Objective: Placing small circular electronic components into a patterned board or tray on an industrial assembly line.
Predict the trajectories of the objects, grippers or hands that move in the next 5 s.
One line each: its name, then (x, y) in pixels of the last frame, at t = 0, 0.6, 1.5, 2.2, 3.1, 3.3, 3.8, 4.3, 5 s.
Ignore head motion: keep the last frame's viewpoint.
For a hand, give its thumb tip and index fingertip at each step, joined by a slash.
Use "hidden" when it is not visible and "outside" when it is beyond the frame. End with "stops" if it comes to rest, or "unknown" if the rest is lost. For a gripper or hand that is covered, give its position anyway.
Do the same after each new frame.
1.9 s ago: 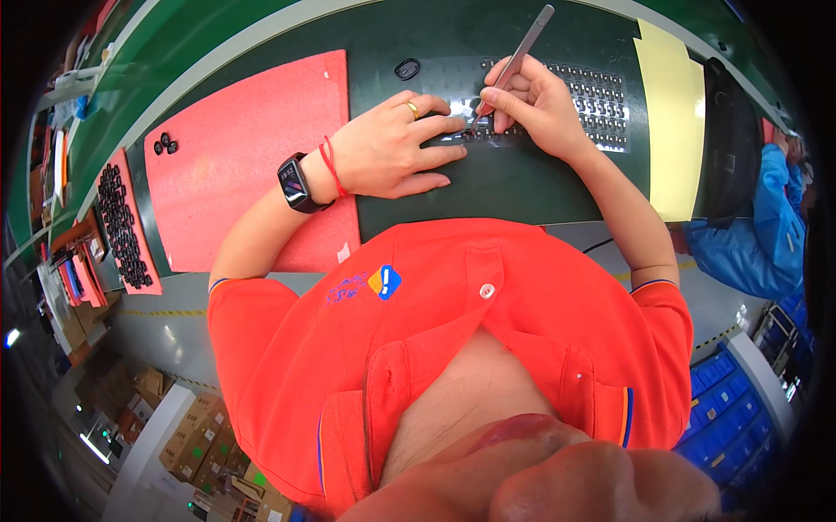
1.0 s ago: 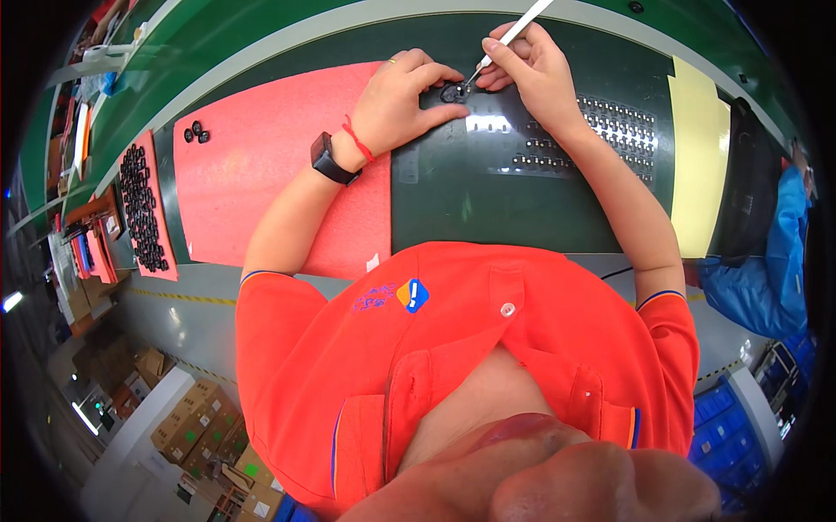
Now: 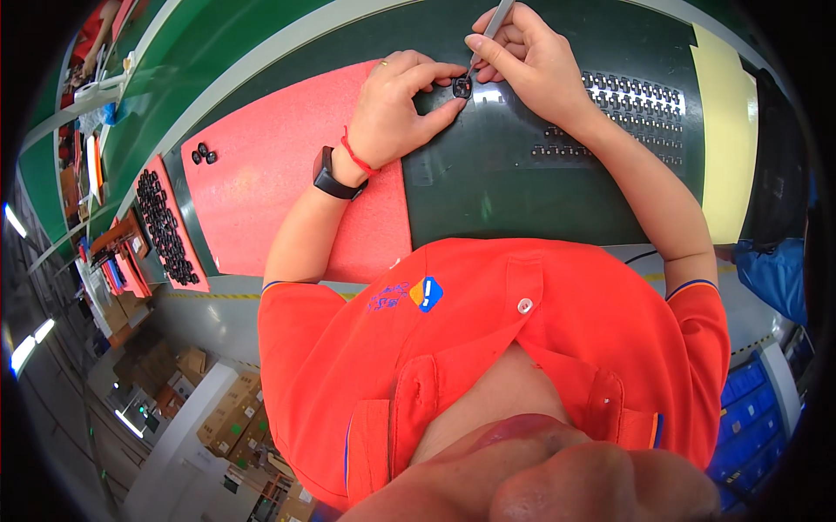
metal tweezers: (494, 25) (497, 26) (520, 22) (526, 67) (535, 13) (520, 10) (521, 11) outside outside
small black oval housing: (461, 87) (463, 87) (462, 87) (463, 88) (277, 98) (217, 147) (213, 153) stops
left hand: (455, 102)/(460, 73) (460, 103)/(462, 75) (463, 103)/(463, 78) (464, 105)/(464, 80) (294, 94)/(280, 85) (230, 136)/(214, 131) (337, 146)/(295, 107) (247, 19)/(237, 12) (414, 32)/(405, 16)
right hand: (472, 40)/(481, 31) (475, 44)/(483, 34) (487, 53)/(490, 38) (481, 81)/(480, 61) (510, 23)/(505, 13) (494, 28)/(494, 16) (491, 36)/(491, 20) (495, 25)/(495, 7) (508, 19)/(518, 9)

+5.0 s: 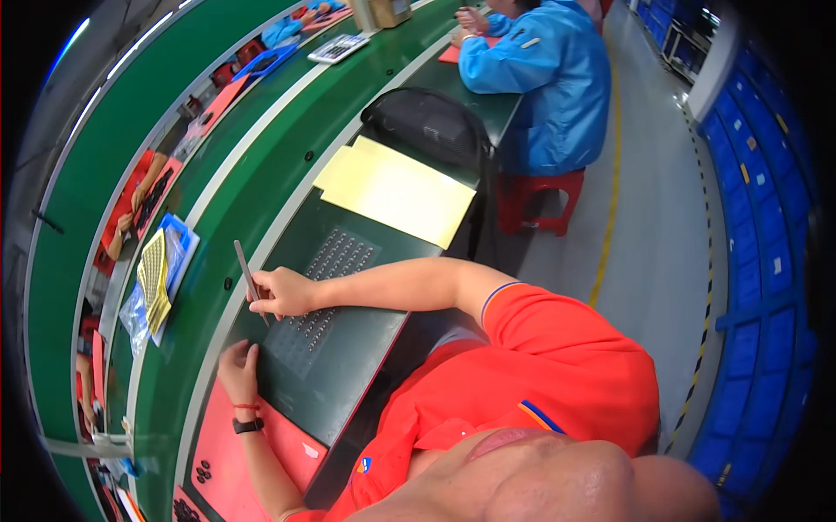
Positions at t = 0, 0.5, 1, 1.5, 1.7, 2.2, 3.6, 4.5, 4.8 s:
metal tweezers: (249, 281) (263, 278) (268, 284) (273, 271) (266, 274) (270, 274) (258, 280) stops
small black oval housing: hidden hidden (251, 352) (239, 360) (235, 361) (245, 341) (242, 348) stops
left hand: (252, 347)/(244, 342) (261, 343)/(247, 333) (266, 351)/(254, 340) (269, 350)/(256, 339) (266, 346)/(254, 335) (282, 338)/(267, 319) (284, 345)/(270, 336) stops
right hand: (255, 308)/(257, 298) (262, 304)/(264, 295) (267, 307)/(269, 299) (267, 294)/(270, 286) (262, 295)/(263, 286) (272, 301)/(272, 289) (263, 304)/(259, 296) (264, 305)/(259, 298) (257, 299)/(254, 293)

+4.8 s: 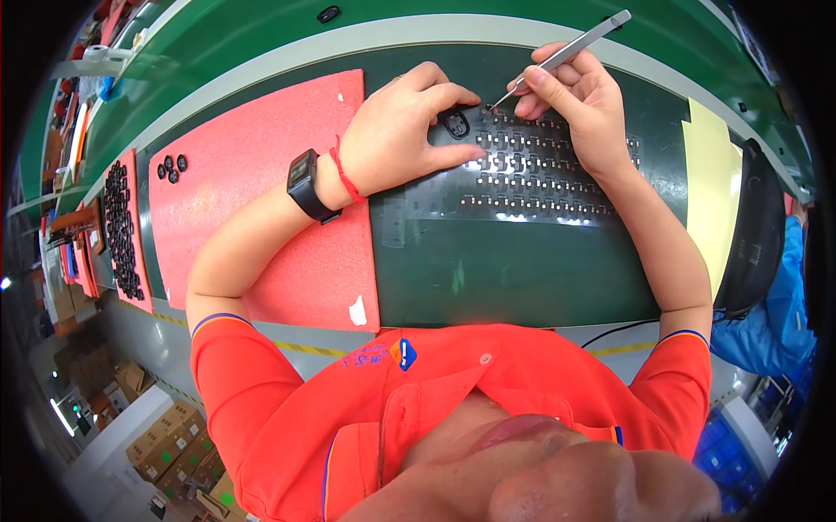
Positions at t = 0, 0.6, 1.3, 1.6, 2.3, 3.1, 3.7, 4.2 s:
metal tweezers: (562, 56) (528, 60) (525, 65) (526, 67) (523, 68) stops
left hand: (472, 151)/(472, 107) (455, 145)/(463, 114) stops
right hand: (532, 72)/(528, 56) (503, 83)/(502, 66) (498, 90)/(497, 72) (500, 89)/(499, 72) unknown

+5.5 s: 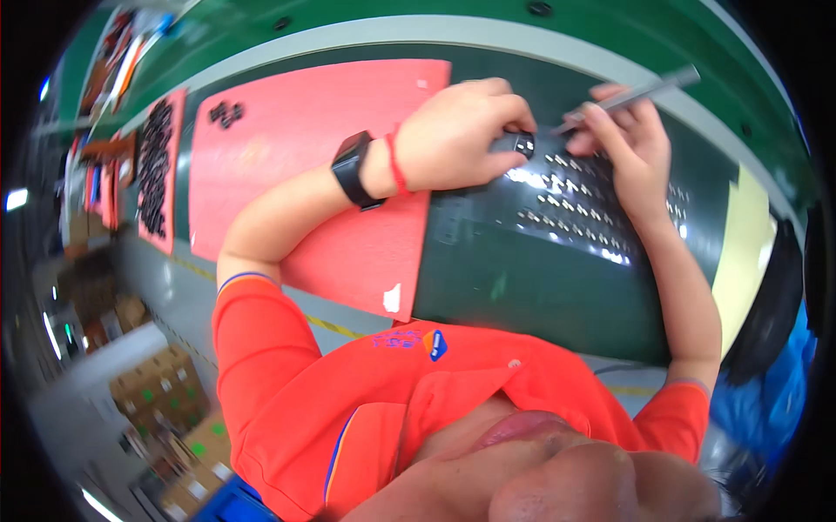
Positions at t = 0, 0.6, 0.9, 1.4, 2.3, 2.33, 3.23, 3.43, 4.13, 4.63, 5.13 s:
small black oval housing: (524, 145) (236, 114) (246, 122) stops
small black oval housing: (281, 23) (281, 23) (276, 25) (362, 3) hidden hidden (526, 155) (527, 155) (527, 158) (511, 137) (508, 122)
small black oval housing: (539, 9) (539, 9) (539, 9) (539, 9) (539, 9) (539, 9) hidden hidden hidden hidden (372, 2)
left hand: (518, 153)/(527, 128) (254, 104)/(244, 86) (270, 24)/(265, 1) (367, 8)/outside (533, 151)/(514, 136) (534, 154)/(514, 138) (525, 175)/(534, 143) (526, 177)/(536, 144) (524, 178)/(534, 146) (515, 161)/(524, 125) (387, 5)/outside

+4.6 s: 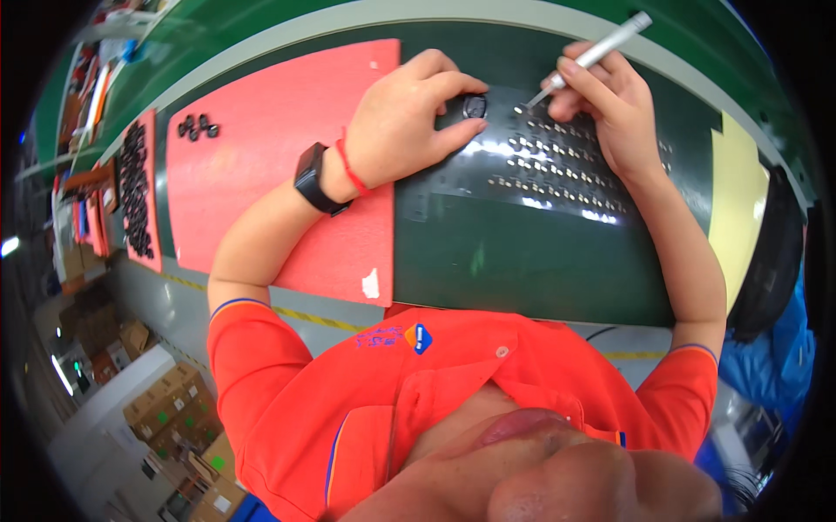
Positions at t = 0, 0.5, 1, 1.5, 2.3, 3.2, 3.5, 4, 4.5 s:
metal tweezers: (588, 57) (586, 63) (596, 67) (565, 67) (552, 77) (549, 85) (552, 86) (565, 86) (580, 133)
small black oval housing: hidden outside (483, 144) (491, 142) (494, 144) stops
left hand: (481, 131)/(486, 93) outside (499, 158)/(491, 123) (477, 154)/(492, 121) (482, 160)/(492, 128) stops
right hand: (569, 66)/(561, 53) (563, 69)/(558, 58) (572, 70)/(567, 57) (534, 90)/(532, 73) (526, 101)/(526, 82) (519, 104)/(528, 89) (525, 107)/(527, 89) (526, 120)/(527, 96) (520, 146)/(522, 132)

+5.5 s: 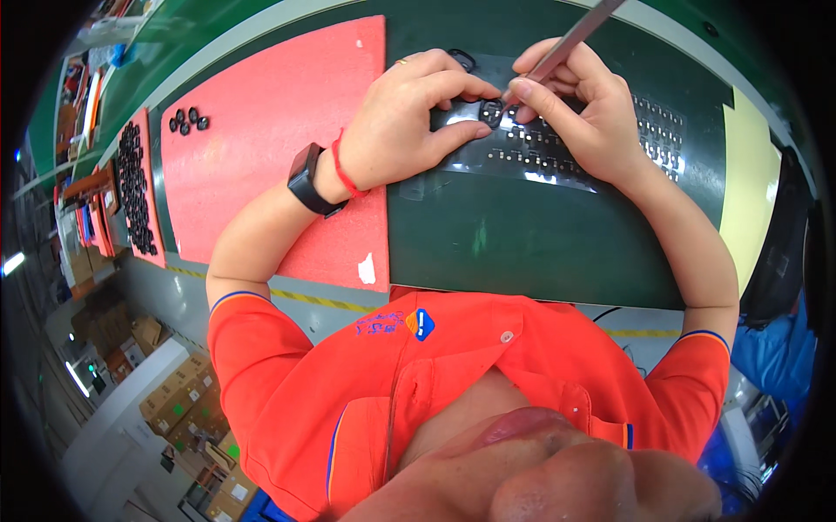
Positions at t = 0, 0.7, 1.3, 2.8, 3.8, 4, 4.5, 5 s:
metal tweezers: (562, 50) (577, 42) hidden (560, 62) (560, 66) (553, 69) (560, 68) (553, 55)
small black oval housing: (491, 112) (310, 92) (216, 102) stops
small black oval housing: hidden outside outside (483, 122) (492, 120) stops
left hand: (484, 130)/(494, 99) (222, 97)/(214, 77) outside (487, 144)/(491, 107) (488, 140)/(499, 104) stops
right hand: (528, 91)/(525, 64) (548, 63)/(542, 45) unknown

